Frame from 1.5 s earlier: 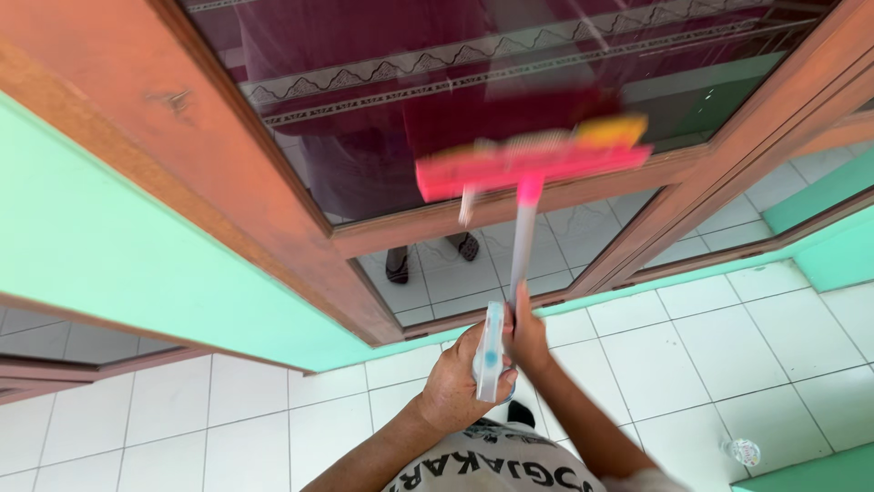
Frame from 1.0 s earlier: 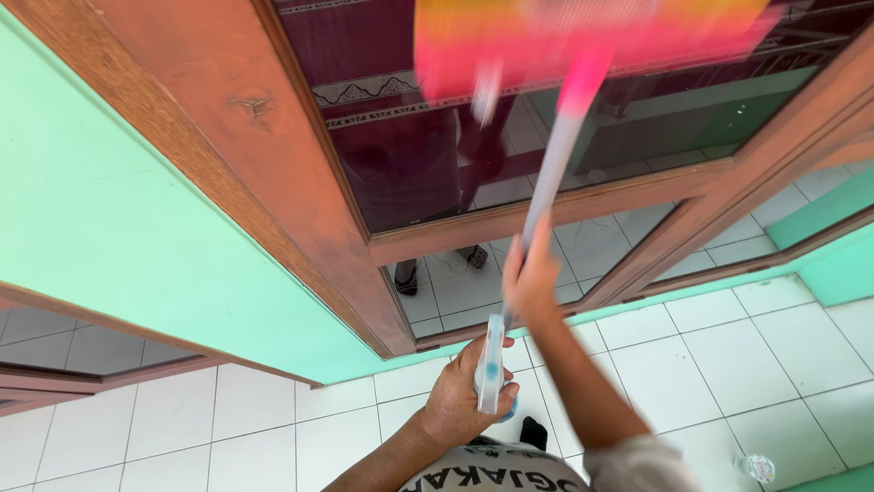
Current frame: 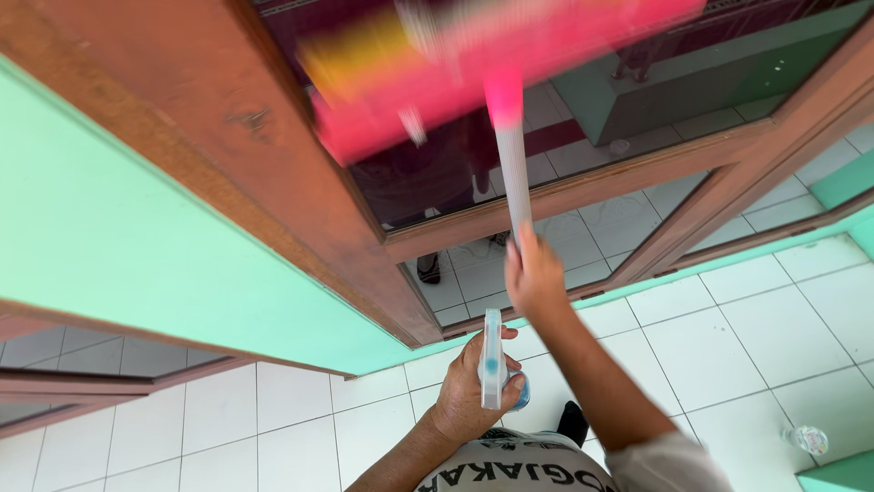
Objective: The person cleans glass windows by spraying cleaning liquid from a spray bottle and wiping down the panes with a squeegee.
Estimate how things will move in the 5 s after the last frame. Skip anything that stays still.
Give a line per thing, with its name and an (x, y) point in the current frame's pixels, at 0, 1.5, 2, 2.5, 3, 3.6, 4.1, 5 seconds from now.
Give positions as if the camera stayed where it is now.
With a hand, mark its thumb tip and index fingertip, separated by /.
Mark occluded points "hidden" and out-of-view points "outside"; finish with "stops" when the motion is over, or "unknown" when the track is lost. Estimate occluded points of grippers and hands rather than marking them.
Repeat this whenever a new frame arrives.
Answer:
pink squeegee with yellow sponge and grey handle: (507, 112) outside outside (590, 1) outside (509, 225) (678, 69) (619, 105)
clear spray bottle of blue glass cleaner: (498, 369) (620, 339) (547, 336) (511, 342) (506, 345) (516, 354) (529, 356) (543, 348)
left hand: (520, 383)/(508, 328) (640, 351)/(626, 296) (569, 347)/(554, 295) (531, 355)/(520, 300) (527, 356)/(517, 302) (537, 371)/(534, 318) (551, 369)/(549, 319) (564, 360)/(558, 310)
right hand: (512, 249)/(524, 224) (778, 10)/outside (568, 20)/outside (550, 185)/(578, 149) (566, 42)/outside (538, 308)/(537, 290) (659, 97)/(701, 52) (603, 177)/(633, 138)

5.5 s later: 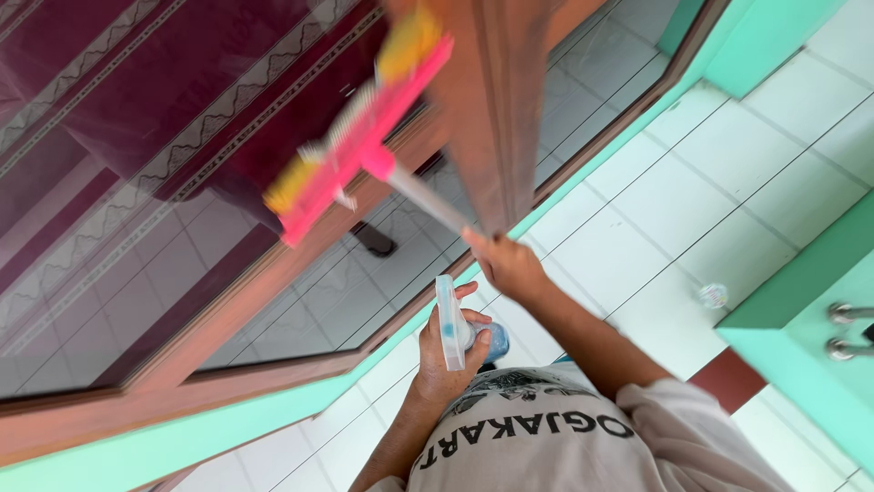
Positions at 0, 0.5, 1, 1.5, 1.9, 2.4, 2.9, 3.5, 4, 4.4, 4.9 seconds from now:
pink squeegee with yellow sponge and grey handle: (386, 168) (696, 101) outside outside outside outside outside outside outside outside outside
clear spray bottle of blue glass cleaner: (462, 331) (564, 159) outside outside outside outside outside (672, 90) (675, 94) (665, 110) (682, 90)
left hand: (487, 332)/(456, 287) (601, 156)/(547, 103) outside outside unknown
right hand: (480, 251)/(469, 225) (693, 240)/(708, 206) (713, 142)/(757, 97) outside outside outside outside outside outside outside outside

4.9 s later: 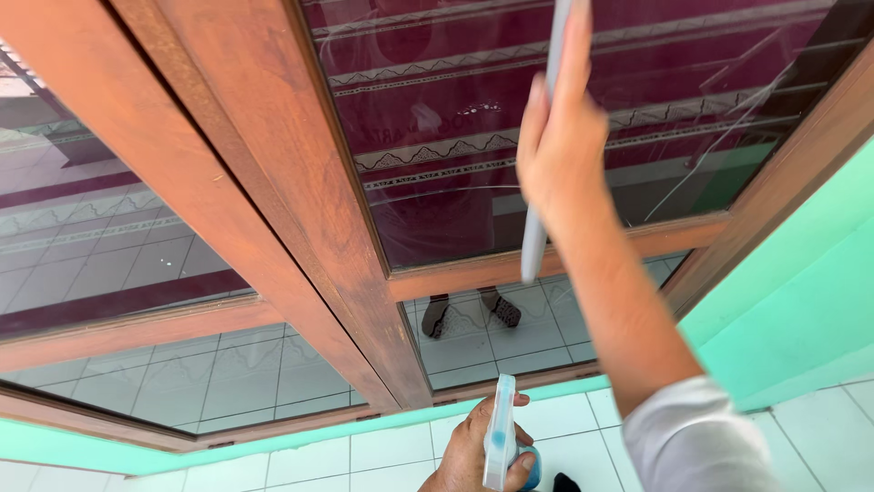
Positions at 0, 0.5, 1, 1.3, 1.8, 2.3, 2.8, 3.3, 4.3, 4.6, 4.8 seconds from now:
pink squeegee with yellow sponge and grey handle: (557, 48) (536, 67) (494, 176) (490, 233) (570, 203) (572, 234) (576, 249) (620, 213) (414, 229) (517, 288) (480, 264)
clear spray bottle of blue glass cleaner: (505, 444) (503, 434) (451, 393) (464, 398) (456, 412) (454, 410) (449, 408) (453, 409) (428, 420) (410, 420) (415, 417)
left hand: (529, 455)/(519, 393) (526, 453)/(516, 394) (478, 398)/(448, 350) (489, 404)/(463, 354) (478, 420)/(458, 371) (476, 420)/(463, 372) (470, 419)/(457, 372) (473, 421)/(460, 371) (453, 430)/(438, 380) (431, 427)/(415, 380) (438, 425)/(424, 376)
right hand: (542, 88)/(582, 31) (513, 156)/(543, 106) (504, 301)/(516, 272) (511, 336)/(520, 309) (552, 275)/(574, 251) (556, 338)/(572, 312) (548, 347)/(569, 324) (579, 275)/(614, 251) (485, 308)/(475, 296) (562, 347)/(552, 335) (523, 335)/(520, 321)

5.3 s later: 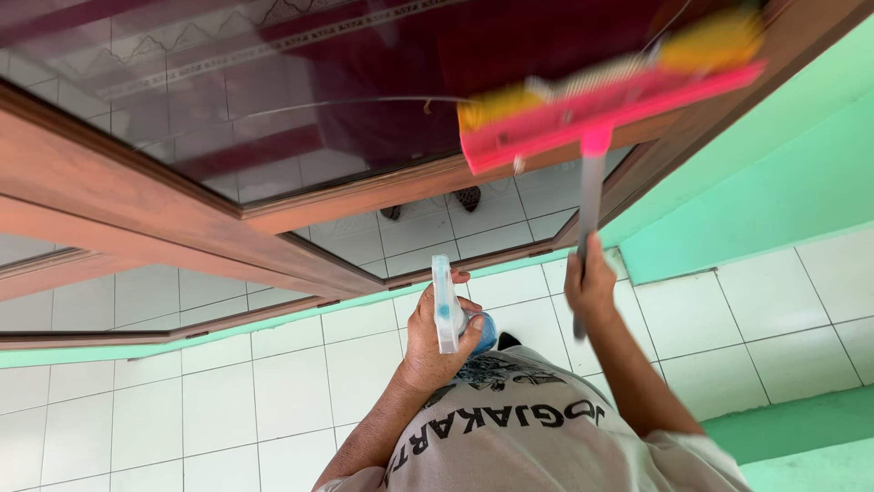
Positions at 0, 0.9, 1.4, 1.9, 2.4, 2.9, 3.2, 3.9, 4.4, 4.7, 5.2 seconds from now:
pink squeegee with yellow sponge and grey handle: (594, 153) (641, 206) (620, 222) (584, 53) (559, 43) (551, 186) (440, 92) (546, 55) (538, 183) outside (543, 156)
clear spray bottle of blue glass cleaner: (455, 316) (601, 193) (601, 199) (522, 266) (514, 274) (515, 275) (522, 276) (533, 275) (521, 280) (532, 280) (547, 281)
left hand: (478, 321)/(455, 274) (640, 218)/(597, 141) (644, 226)/(601, 136) (567, 280)/(530, 196) (553, 291)/(525, 212) (549, 294)/(525, 219) (558, 296)/(540, 220) (565, 298)/(554, 220) (550, 301)/(543, 228) (560, 301)/(554, 229) (579, 304)/(569, 229)
right hand: (573, 249)/(593, 226) (626, 289)/(644, 272) (614, 291)/(628, 273) (567, 187)/(589, 163) (556, 188)/(578, 161) (555, 266)/(569, 244) (520, 220)/(526, 187) (540, 198)/(563, 174) (541, 269)/(557, 246) (538, 180)/(563, 151) (566, 238)/(543, 261)

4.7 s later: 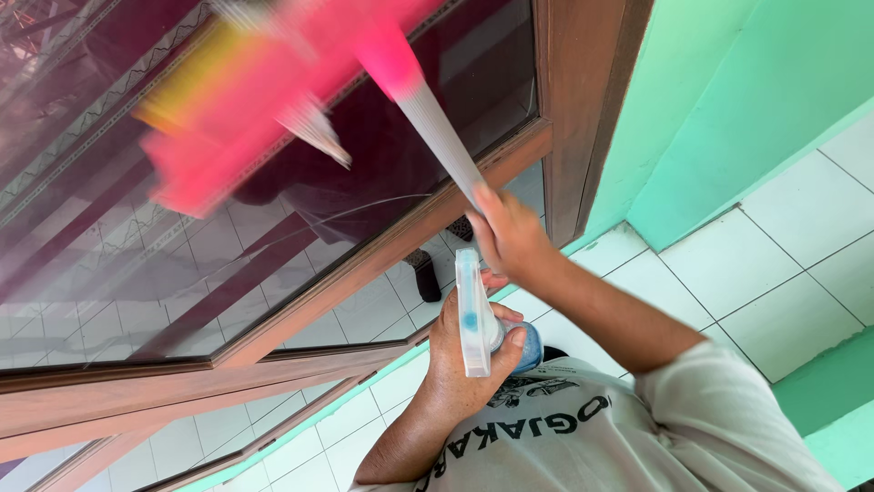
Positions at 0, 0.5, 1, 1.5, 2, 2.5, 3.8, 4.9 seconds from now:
pink squeegee with yellow sponge and grey handle: (402, 87) (486, 194) outside outside outside outside outside outside
clear spray bottle of blue glass cleaner: (483, 325) (490, 325) (499, 337) (505, 354) (540, 318) (555, 325) (552, 328) (540, 333)
left hand: (518, 335)/(486, 274) (528, 336)/(491, 274) (534, 350)/(505, 292) (534, 366)/(500, 311) (569, 330)/(532, 285) (586, 343)/(549, 289) (581, 348)/(540, 293) (567, 349)/(535, 295)
right hand: (476, 224)/(482, 195) (534, 259)/(523, 286) (456, 74)/outside (551, 157)/(582, 101) (580, 88)/(624, 8) outside (524, 163)/(554, 101) (481, 65)/outside

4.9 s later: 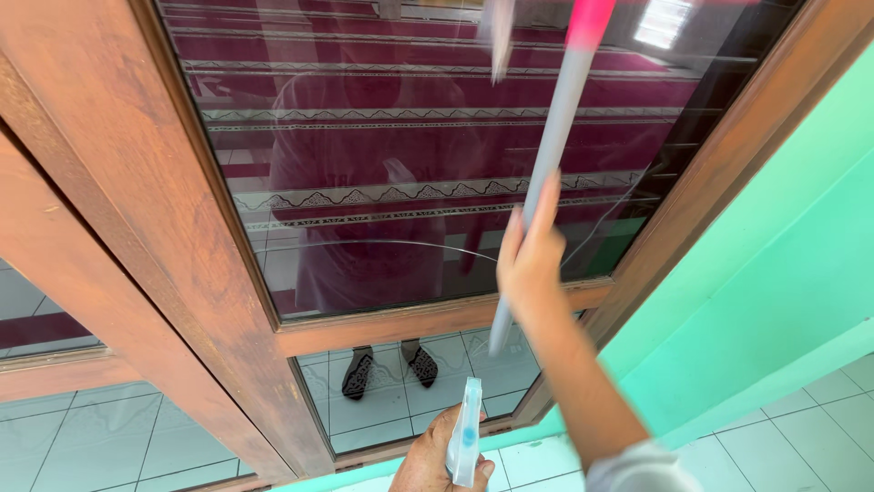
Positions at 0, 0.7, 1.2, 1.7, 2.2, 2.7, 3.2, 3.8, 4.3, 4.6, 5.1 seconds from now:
pink squeegee with yellow sponge and grey handle: (574, 75) (520, 227) (576, 75) (532, 101) (466, 77) (507, 101) (465, 206) (548, 125) (558, 147) (524, 153) (456, 287)
clear spray bottle of blue glass cleaner: (466, 439) (459, 439) (448, 440) (443, 442) (435, 443) (435, 453) (436, 456) (431, 459) (436, 454) (429, 454) (424, 461)
left hand: (483, 461)/(472, 402) (479, 463)/(467, 407) (466, 460)/(454, 407) (462, 466)/(453, 413) (452, 462)/(441, 412) (454, 470)/(442, 414) (454, 476)/(444, 422) (451, 476)/(439, 416) (455, 473)/(445, 414) (450, 473)/(440, 415) (445, 480)/(436, 424)
right hand: (517, 215)/(555, 178) (483, 325)/(512, 298) (526, 161)/(576, 119) (480, 244)/(511, 212) (444, 190)/(469, 145) (480, 175)/(512, 138) (452, 314)/(470, 284) (526, 161)/(574, 117) (517, 267)/(549, 239) (516, 126)/(545, 93) (459, 369)/(469, 347)

